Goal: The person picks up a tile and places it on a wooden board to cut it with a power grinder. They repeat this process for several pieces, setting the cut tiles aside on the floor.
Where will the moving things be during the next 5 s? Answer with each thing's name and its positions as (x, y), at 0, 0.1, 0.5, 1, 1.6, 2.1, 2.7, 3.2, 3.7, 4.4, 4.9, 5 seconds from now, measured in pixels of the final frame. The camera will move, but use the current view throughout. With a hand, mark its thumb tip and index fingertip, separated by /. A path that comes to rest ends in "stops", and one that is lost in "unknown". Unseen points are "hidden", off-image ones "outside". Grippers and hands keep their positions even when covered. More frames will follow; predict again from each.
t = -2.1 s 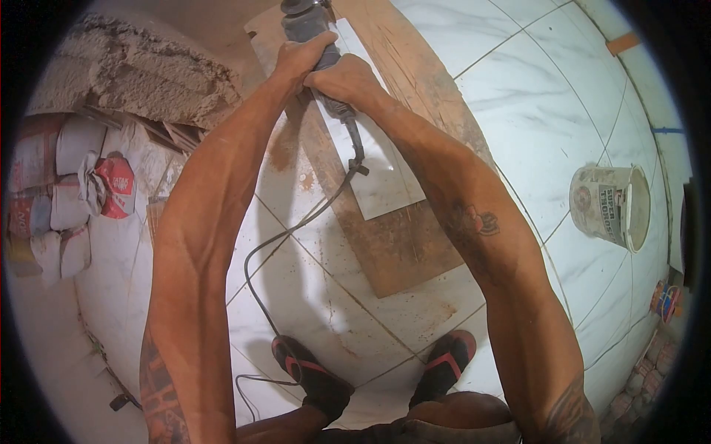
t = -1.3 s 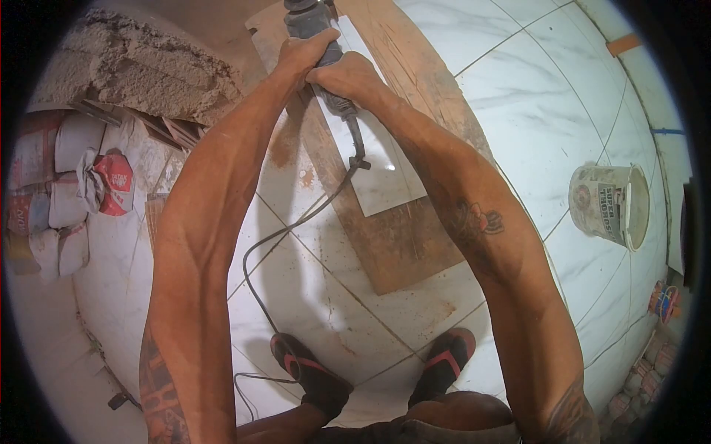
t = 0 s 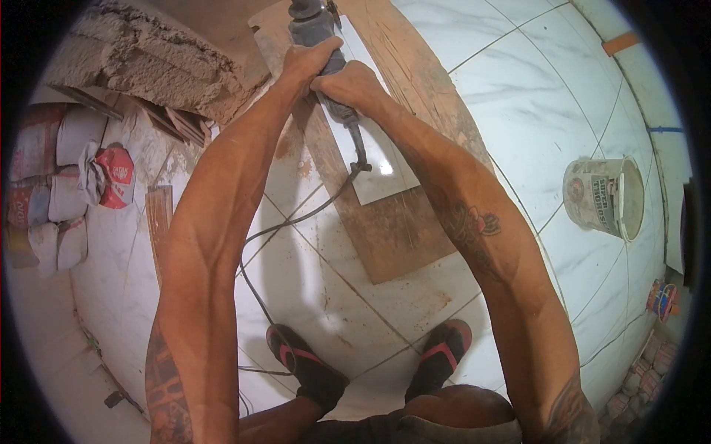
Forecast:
gray corded angle grinder: (322, 55) (322, 56) (323, 61) (326, 67) (328, 74) (333, 81) (337, 91) (340, 101) (344, 109) (349, 123) (353, 132) (354, 133)
left hand: (340, 43)/(329, 53) (340, 43)/(330, 54) (342, 45)/(333, 54) (344, 53)/(333, 63) (348, 58)/(335, 68) (351, 67)/(339, 76) (355, 77)/(342, 83) (359, 85)/(347, 92) (363, 95)/(348, 103) (373, 110)/(357, 115) (377, 121)/(362, 126) (377, 124)/(362, 128)
right hand: (313, 87)/(340, 89) (314, 89)/(340, 90) (316, 93)/(342, 95) (318, 100)/(345, 101) (322, 110)/(349, 109) (326, 120)/(352, 116) (331, 130)/(357, 126) (336, 142)/(362, 137) (341, 153)/(366, 146) (347, 170)/(370, 162) (350, 180)/(374, 170) (351, 183)/(375, 172)

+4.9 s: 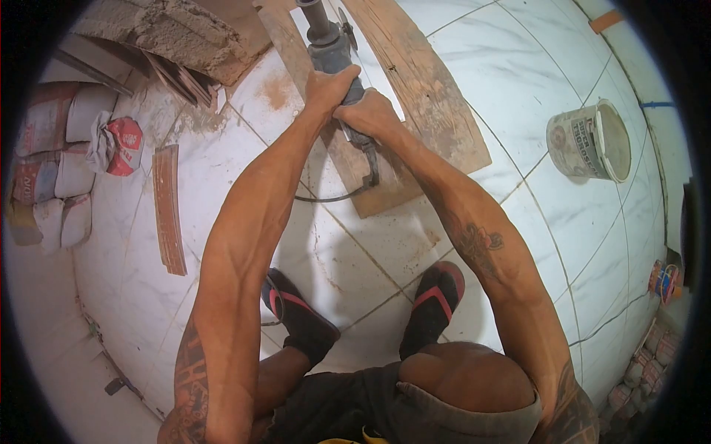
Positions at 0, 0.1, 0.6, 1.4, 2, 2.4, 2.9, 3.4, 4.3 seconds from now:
gray corded angle grinder: (339, 78) (339, 79) (343, 87) (348, 100) (352, 110) (354, 117) (358, 128) (361, 138) (369, 157)
left hand: (358, 67)/(348, 75) (358, 69)/(348, 77) (362, 77)/(351, 85) (369, 91)/(359, 98) (374, 102)/(362, 108) (377, 110)/(367, 115) (378, 122)/(368, 125) (385, 136)/(367, 137) (391, 161)/(376, 161)
right hand: (336, 115)/(359, 112) (336, 116)/(360, 114) (338, 125)/(363, 121) (344, 141)/(368, 133) (350, 152)/(369, 148) (353, 160)/(368, 156) (356, 172)/(373, 164) (358, 184)/(380, 170) (366, 207)/(388, 182)

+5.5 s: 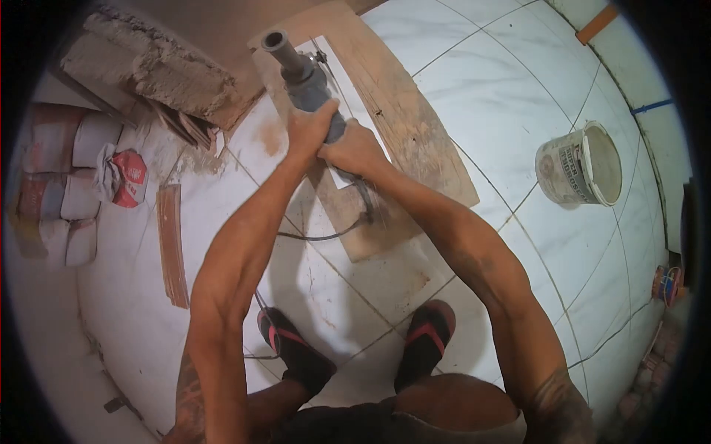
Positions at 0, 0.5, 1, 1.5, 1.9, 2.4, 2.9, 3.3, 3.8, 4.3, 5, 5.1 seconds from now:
gray corded angle grinder: (317, 108) (301, 64) (300, 64) (301, 63) (301, 64) (301, 68) (304, 75) (307, 82) (311, 88) (313, 94) (318, 105) (318, 107)
left hand: (336, 101)/(329, 106) (316, 54)/(311, 62) (312, 51)/(308, 60) (312, 51)/(309, 60) (314, 51)/(310, 61) (315, 57)/(311, 66) (318, 62)/(316, 72) (321, 70)/(317, 79) (326, 77)/(321, 86) (329, 84)/(325, 94) (334, 95)/(329, 105) (334, 96)/(329, 106)
right hand: (322, 153)/(348, 136) (300, 95)/(320, 92) (295, 88)/(315, 88) (295, 87)/(317, 87) (294, 86)/(317, 88) (293, 93)/(316, 95) (296, 102)/(319, 103) (302, 109)/(326, 110) (304, 118)/(329, 118) (311, 126)/(334, 127) (316, 138)/(339, 139) (317, 140)/(339, 141)

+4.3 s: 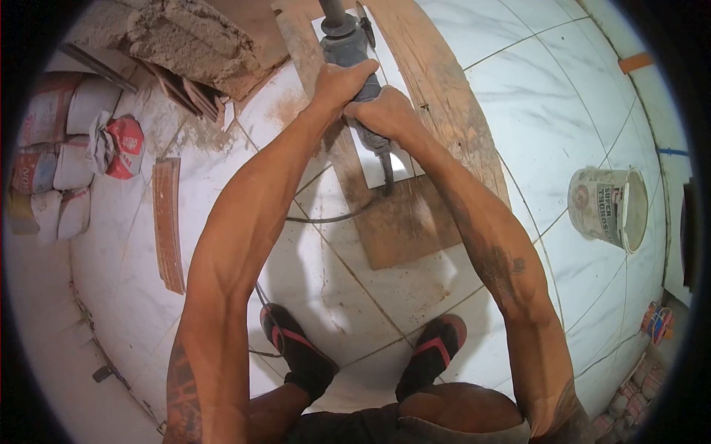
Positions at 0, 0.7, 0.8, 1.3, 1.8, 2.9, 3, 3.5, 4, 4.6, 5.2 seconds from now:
gray corded angle grinder: (353, 73) (359, 88) (359, 90) (363, 100) (367, 111) (372, 128) (373, 133) (376, 144) (384, 174) stops
left hand: (375, 64)/(366, 75) (381, 79)/(370, 89) (381, 80)/(370, 90) (385, 91)/(374, 101) (389, 105)/(377, 114) (396, 122)/(383, 128) (398, 128)/(385, 133) (402, 144)/(389, 148) (410, 173)/(397, 175) stops
right hand: (348, 112)/(371, 115) (353, 128)/(377, 131) (354, 130)/(377, 133) (358, 142)/(380, 142) (361, 158)/(384, 153) (368, 177)/(393, 167) (369, 181)/(393, 172) (373, 193)/(395, 182) (380, 227)/(393, 215) stops

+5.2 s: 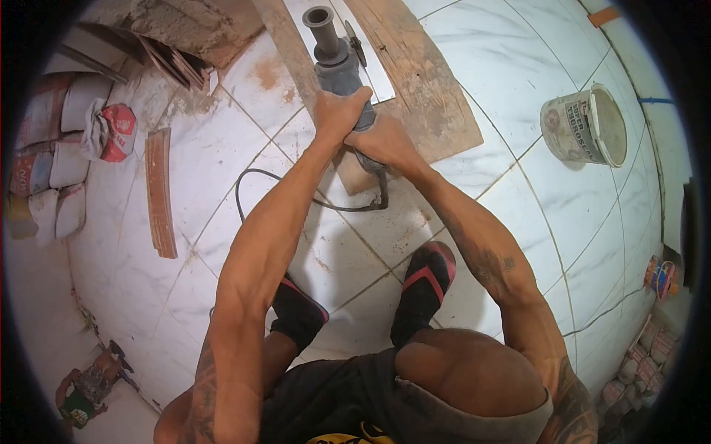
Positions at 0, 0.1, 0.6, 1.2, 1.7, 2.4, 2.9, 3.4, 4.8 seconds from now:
gray corded angle grinder: (345, 95) (347, 102) (354, 115) (353, 113) (357, 122) (358, 126) (362, 134) (360, 126) (319, 101)
left hand: (368, 90)/(358, 98) (370, 97)/(360, 105) (375, 110)/(366, 120) (374, 108)/(365, 117) (375, 119)/(366, 125) (378, 125)/(366, 130) (379, 134)/(367, 138) (383, 129)/(364, 130) (327, 96)/(324, 98)
right hand: (346, 137)/(362, 134) (348, 145)/(364, 138) (352, 162)/(375, 146) (353, 160)/(375, 145) (355, 168)/(382, 153) (359, 175)/(384, 157) (360, 180)/(382, 154) (361, 174)/(384, 155) (341, 159)/(358, 131)

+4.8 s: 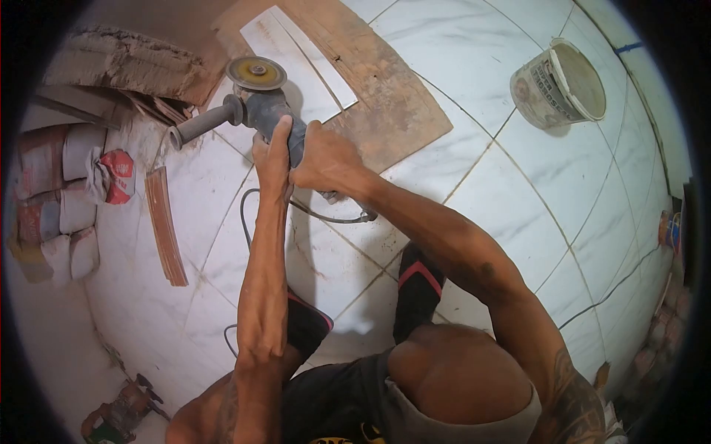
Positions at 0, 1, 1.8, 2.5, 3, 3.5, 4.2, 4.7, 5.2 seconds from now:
gray corded angle grinder: (278, 122) (268, 97) (257, 103) (252, 106) (248, 103) (271, 90) (275, 80) (304, 81) (341, 77)
wide white tile piece: (291, 64) (294, 64) (281, 60) (267, 58) (268, 55) (285, 53) (259, 80) stops
left hand: (283, 117)/(284, 119) (329, 126)/(319, 113) (304, 124)/(295, 114) (294, 124)/(286, 116) (295, 125)/(287, 116) (304, 118)/(299, 109) (280, 75)/(254, 86) (293, 95)/(287, 99) (302, 138)/(302, 139)
right hand: (304, 171)/(319, 142) (301, 147)/(313, 116) (290, 150)/(304, 117) (289, 156)/(298, 117) (284, 154)/(299, 108) (288, 140)/(312, 103) (291, 139)/(315, 112) (318, 136)/(342, 103) (358, 127)/(380, 95)

